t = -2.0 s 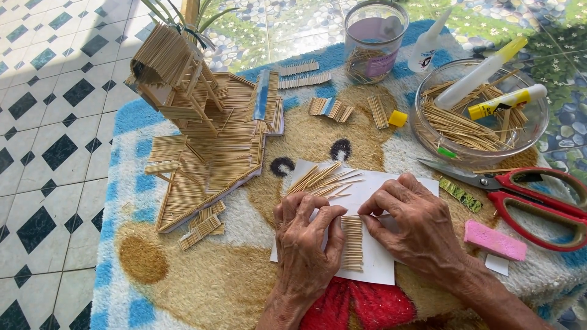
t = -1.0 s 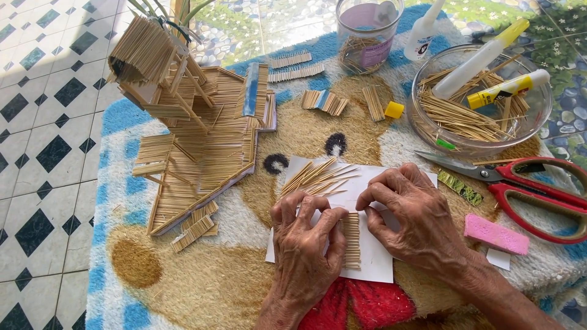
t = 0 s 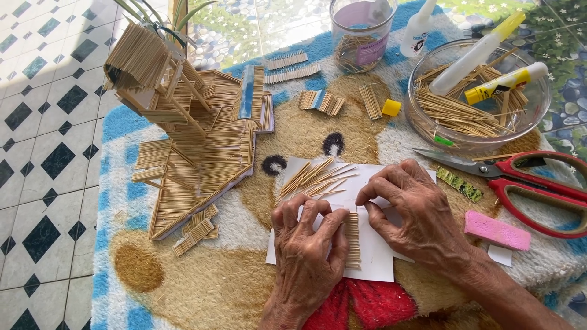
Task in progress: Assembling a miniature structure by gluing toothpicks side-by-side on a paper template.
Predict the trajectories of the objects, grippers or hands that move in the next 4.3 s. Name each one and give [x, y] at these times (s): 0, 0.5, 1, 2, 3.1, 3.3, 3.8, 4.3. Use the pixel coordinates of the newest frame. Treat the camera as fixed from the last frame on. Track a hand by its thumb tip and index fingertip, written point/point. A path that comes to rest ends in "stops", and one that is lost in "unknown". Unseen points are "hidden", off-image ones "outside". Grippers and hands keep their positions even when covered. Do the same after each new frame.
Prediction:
short toothpick piece: hidden hidden hidden hidden hidden [382, 210] [367, 210] [346, 215]
left hand: [337, 223]/[346, 213] [338, 224]/[347, 212] [340, 223]/[346, 214] [332, 221]/[342, 217] [326, 217]/[337, 208] [326, 216]/[335, 210] [328, 217]/[335, 211] [346, 219]/[337, 210]
right hand: [372, 205]/[360, 202] [373, 204]/[361, 203] [373, 205]/[361, 202] [372, 208]/[359, 207] [373, 201]/[362, 200] [390, 198]/[391, 196] [369, 209]/[380, 205] [351, 217]/[356, 211]

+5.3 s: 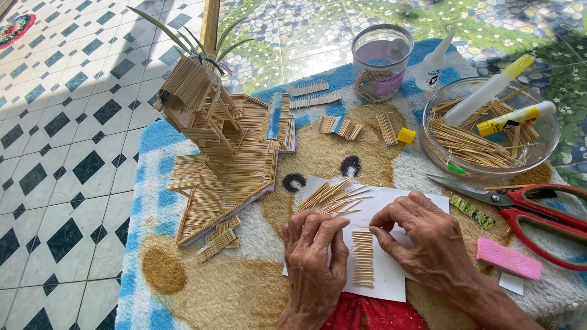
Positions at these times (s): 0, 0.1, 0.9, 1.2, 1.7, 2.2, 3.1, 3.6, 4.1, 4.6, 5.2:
left hand: [338, 228]/[345, 221] [339, 229]/[347, 223] [346, 237]/[356, 226] [347, 235]/[356, 225] [347, 236]/[354, 227] [347, 234]/[354, 226] [354, 237]/[360, 229] [357, 238]/[363, 229] [356, 241]/[364, 230] [344, 234]/[352, 223] [344, 236]/[350, 231]
right hand: [372, 225]/[378, 230] [373, 229]/[377, 230] [376, 228]/[380, 229] [376, 229]/[380, 228] [373, 227]/[379, 228] [375, 228]/[379, 229] [378, 220]/[378, 222] stops

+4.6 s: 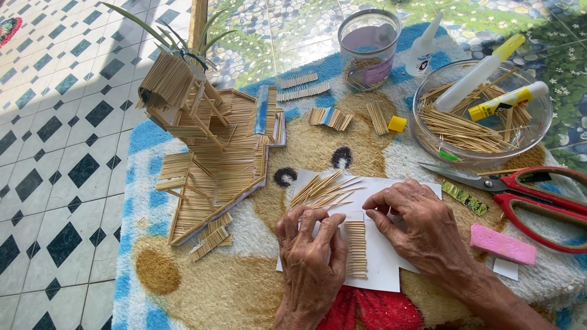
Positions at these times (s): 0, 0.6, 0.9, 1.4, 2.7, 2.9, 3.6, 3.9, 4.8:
left hand: [334, 227]/[341, 215] [333, 228]/[340, 223] [332, 230]/[342, 222] [335, 228]/[342, 223] [349, 229]/[352, 223] [349, 228]/[352, 224] [350, 228]/[352, 224] [350, 228]/[353, 224] [334, 226]/[340, 219]

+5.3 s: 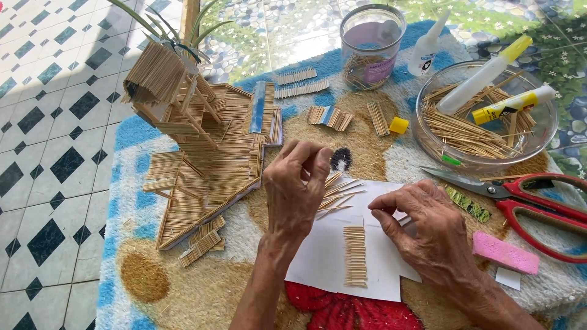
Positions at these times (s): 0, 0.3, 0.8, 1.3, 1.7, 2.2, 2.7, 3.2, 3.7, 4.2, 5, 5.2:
short toothpick piece: hidden hidden hidden hidden hidden hidden [448, 213] [416, 216] [383, 218] [348, 221] stops
left hand: [327, 149]/[325, 159] [347, 138]/[345, 150] [335, 139]/[342, 151] stops
right hand: [375, 209]/[375, 211] [369, 209]/[369, 210] [364, 221]/[348, 218] [355, 232]/[343, 210] [435, 202]/[433, 186] [414, 208]/[415, 200] [446, 201]/[446, 190] [388, 205]/[366, 208] [364, 202]/[355, 197] [343, 213]/[343, 212] stops

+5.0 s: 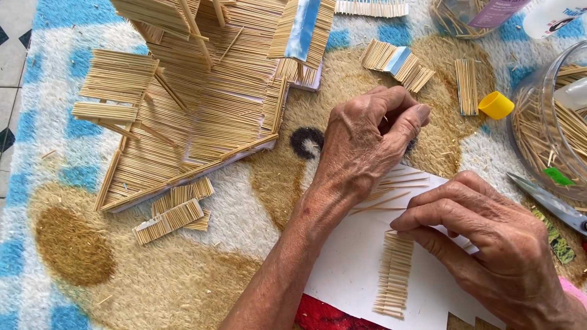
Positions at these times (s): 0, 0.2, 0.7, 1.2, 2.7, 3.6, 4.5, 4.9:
short toothpick piece: hidden hidden hidden hidden [450, 240] [406, 232] [399, 233] [399, 232]
right hand: [403, 227]/[400, 224] [403, 227]/[402, 224] [406, 226]/[406, 223] [408, 226]/[405, 223] [467, 242]/[463, 236] [422, 230]/[427, 232] [416, 229]/[420, 232] [416, 230]/[420, 233]

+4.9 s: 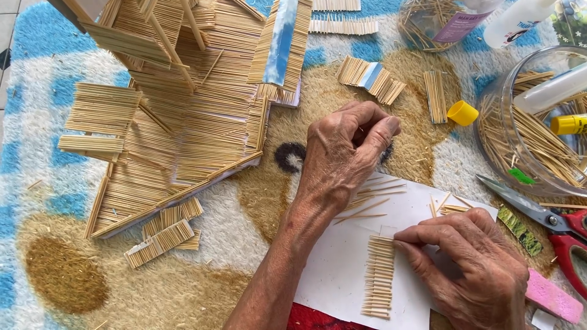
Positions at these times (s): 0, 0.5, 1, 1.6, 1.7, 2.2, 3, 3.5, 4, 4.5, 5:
short toothpick piece: hidden hidden hidden [442, 241] [448, 240] [391, 237] [381, 237] stops
right hand: [396, 236]/[400, 238] [401, 234]/[403, 232] [431, 230]/[420, 227] [453, 239]/[456, 232] [459, 237]/[462, 229] [416, 247]/[403, 233] [404, 245]/[394, 237] [404, 246]/[393, 235] [410, 247]/[399, 236] [411, 244]/[401, 233] [412, 243]/[403, 233]

